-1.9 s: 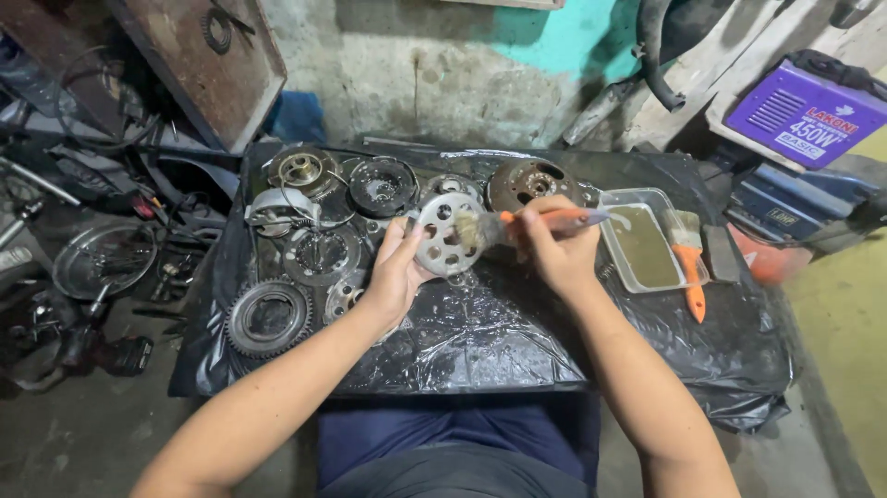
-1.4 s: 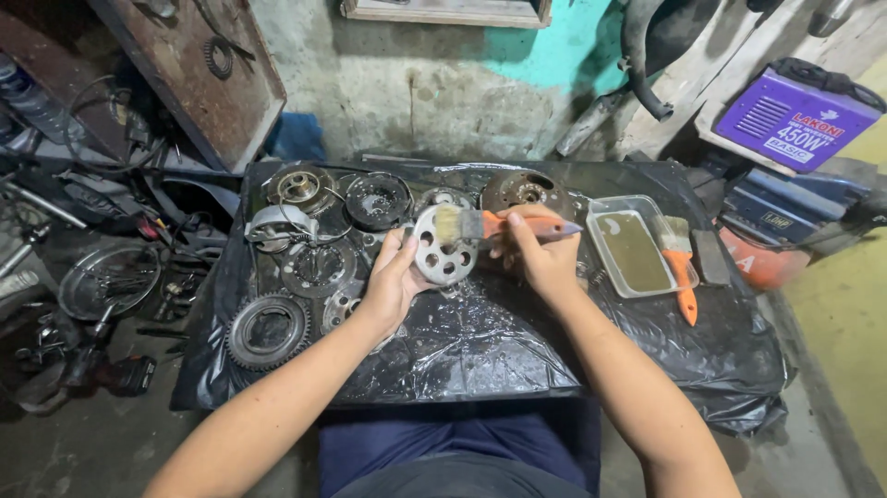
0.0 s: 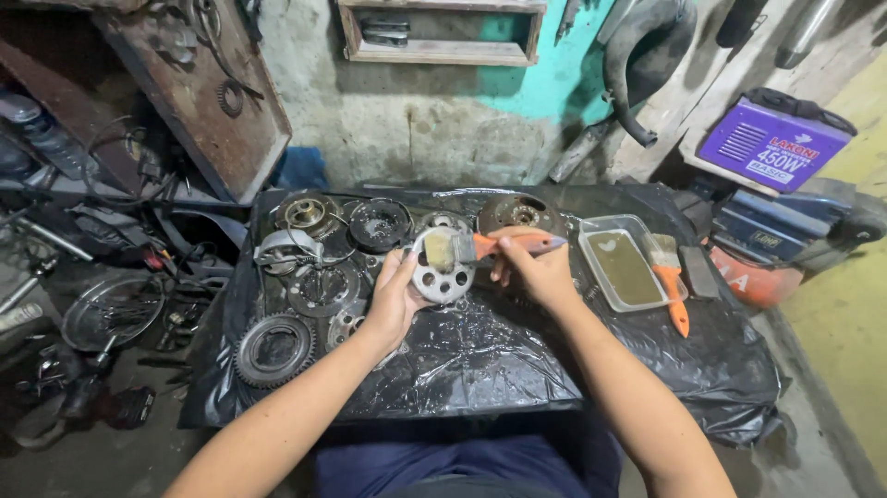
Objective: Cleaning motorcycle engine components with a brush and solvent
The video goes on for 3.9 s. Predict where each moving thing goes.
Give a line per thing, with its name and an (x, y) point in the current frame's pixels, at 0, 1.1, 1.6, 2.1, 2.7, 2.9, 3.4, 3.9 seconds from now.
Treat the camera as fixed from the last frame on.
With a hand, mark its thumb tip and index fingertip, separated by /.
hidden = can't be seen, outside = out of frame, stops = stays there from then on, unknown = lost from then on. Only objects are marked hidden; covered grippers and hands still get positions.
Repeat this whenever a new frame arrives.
orange-handled paintbrush: (492, 246) (484, 262) (516, 232) (480, 258) (476, 268) (493, 261) (488, 247) (520, 217)
right hand: (502, 239)/(491, 240) (498, 242)/(488, 250) (519, 221)/(514, 229) (490, 246)/(478, 252) (486, 250)/(478, 258) (500, 237)/(491, 247) (498, 242)/(487, 240) (519, 214)/(517, 214)

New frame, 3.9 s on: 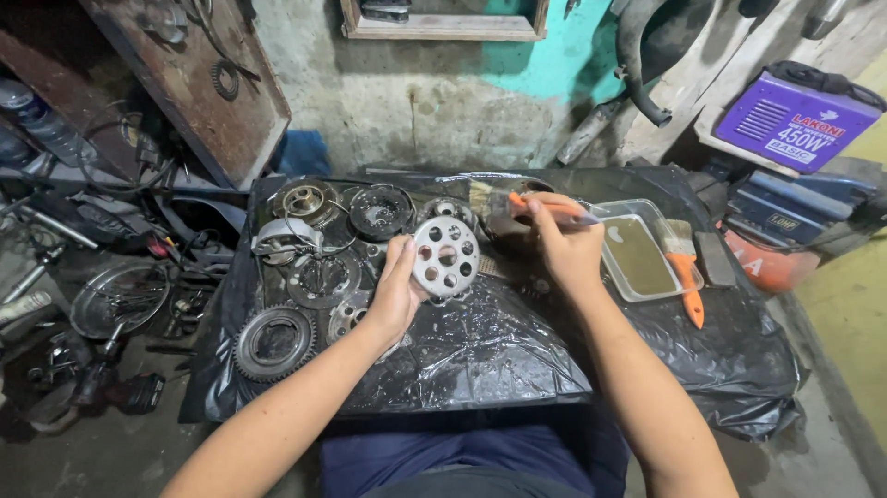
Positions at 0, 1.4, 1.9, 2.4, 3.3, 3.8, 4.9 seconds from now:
orange-handled paintbrush: (528, 206) (503, 245) (483, 256) (509, 216) (486, 243) (523, 232) (470, 267)
left hand: (409, 242)/(417, 243) (406, 243)/(413, 245) (404, 241)/(414, 244) (406, 242)/(412, 249) (406, 243)/(413, 253) (408, 240)/(415, 252) (387, 236)/(416, 250)
right hand: (527, 203)/(525, 202) (508, 229)/(503, 236) (485, 253)/(480, 253) (500, 220)/(502, 219) (481, 246)/(482, 243) (523, 214)/(519, 228) (470, 265)/(469, 263)

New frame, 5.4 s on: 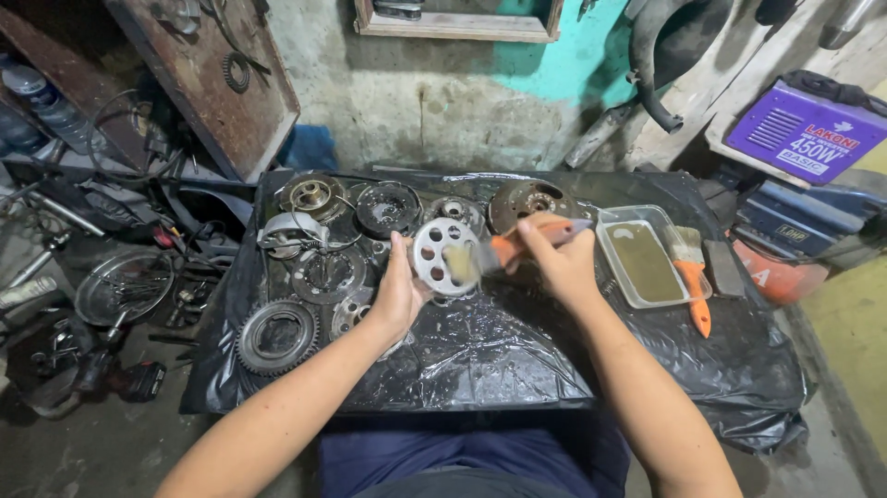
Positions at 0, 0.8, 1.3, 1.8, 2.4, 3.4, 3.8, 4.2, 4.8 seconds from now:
orange-handled paintbrush: (513, 246) (485, 258) (513, 219) (492, 240) (488, 263) (523, 240) (500, 252) (522, 226) (493, 260)
left hand: (393, 231)/(422, 245) (403, 235)/(421, 248) (416, 235)/(424, 244) (406, 234)/(426, 244) (406, 243)/(419, 251) (416, 238)/(423, 249) (414, 240)/(422, 250) (416, 238)/(425, 251) (402, 238)/(427, 247)
right hand: (512, 227)/(512, 244) (491, 252)/(488, 255) (510, 218)/(511, 218) (496, 230)/(492, 235) (501, 253)/(493, 261) (519, 222)/(513, 240) (504, 241)/(500, 255) (519, 221)/(520, 227) (506, 243)/(494, 256)

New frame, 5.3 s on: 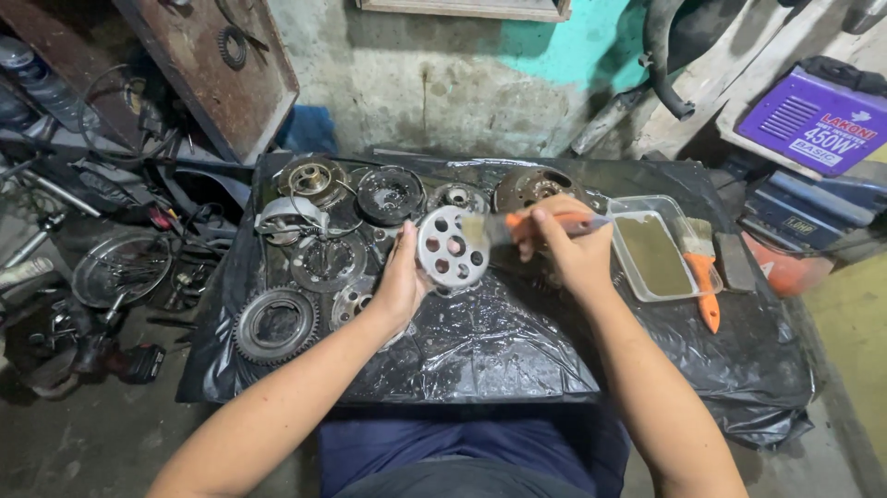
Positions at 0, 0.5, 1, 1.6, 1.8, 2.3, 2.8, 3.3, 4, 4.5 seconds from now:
orange-handled paintbrush: (527, 227) (539, 224) (502, 231) (491, 253) (539, 221) (506, 259) (516, 225) (519, 213) (517, 217) (509, 258)
right hand: (534, 210)/(528, 226) (546, 206)/(542, 231) (516, 215)/(502, 227) (502, 229)/(492, 246) (554, 194)/(541, 215) (510, 237)/(505, 256) (524, 215)/(521, 221) (524, 204)/(519, 211) (527, 207)/(514, 217) (520, 236)/(510, 257)

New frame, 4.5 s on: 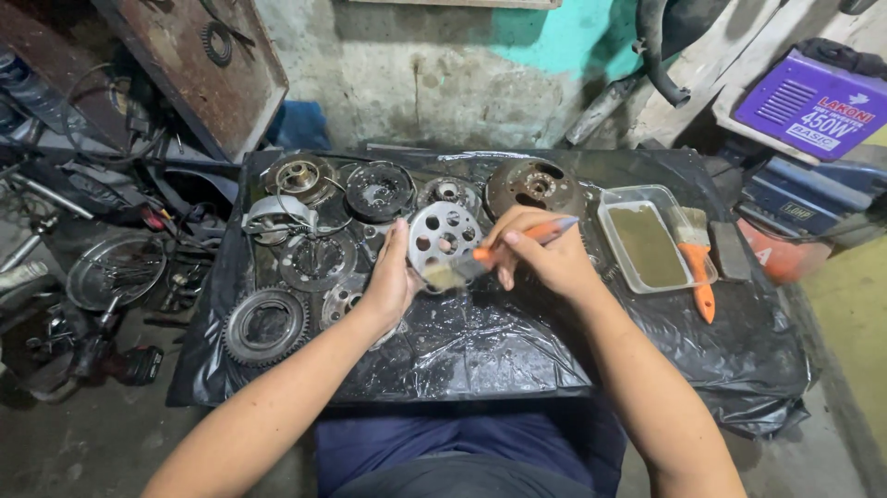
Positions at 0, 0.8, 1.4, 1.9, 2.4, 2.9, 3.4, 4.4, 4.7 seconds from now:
orange-handled paintbrush: (496, 253) (507, 217) (504, 220) (478, 246) (513, 205) (511, 235) (498, 251) (623, 170) (675, 166)
left hand: (399, 220)/(420, 225) (404, 221)/(421, 223) (402, 218)/(423, 222) (392, 227)/(417, 235) (399, 223)/(419, 225) (400, 223)/(420, 223) (410, 225)/(416, 240) (436, 237)/(423, 237) (433, 238)/(428, 235)
right hand: (506, 231)/(497, 253) (508, 212)/(509, 221) (510, 206)/(507, 216) (492, 230)/(485, 242) (515, 197)/(510, 208) (522, 204)/(516, 232) (506, 220)/(502, 249) (632, 158)/(623, 170) (677, 154)/(677, 175)

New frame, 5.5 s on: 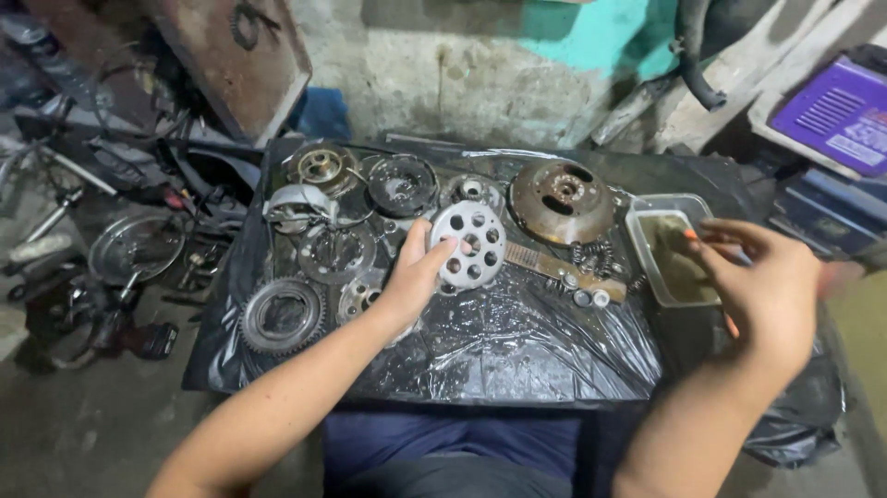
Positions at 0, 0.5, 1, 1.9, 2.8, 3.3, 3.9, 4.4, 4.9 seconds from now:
silver clutch hub with round holes: (467, 245) (465, 244) (464, 246) (469, 251) (472, 255) (463, 255) (461, 247) (478, 267) (485, 270)
orange-handled paintbrush: (707, 241) (686, 276) (687, 283) stops
wooden wire brush: (561, 273) (561, 273) (546, 268) (510, 207) (502, 237) (471, 291) (464, 281) (473, 273) (476, 277)
left hand: (455, 238)/(450, 237) (453, 237)/(448, 236) (456, 239)/(443, 236) (441, 223)/(448, 238) (425, 226)/(439, 233) (428, 222)/(438, 229) (418, 221)/(436, 229) (420, 230)/(451, 243) (450, 242)/(462, 248)
right hand: (687, 243)/(698, 230) (682, 288)/(697, 276) (526, 274)/(537, 255) (513, 227)/(516, 190) (535, 210)/(551, 212) (491, 255)/(511, 257) (491, 249)/(513, 257) (498, 243)/(521, 250) (505, 241)/(526, 250)

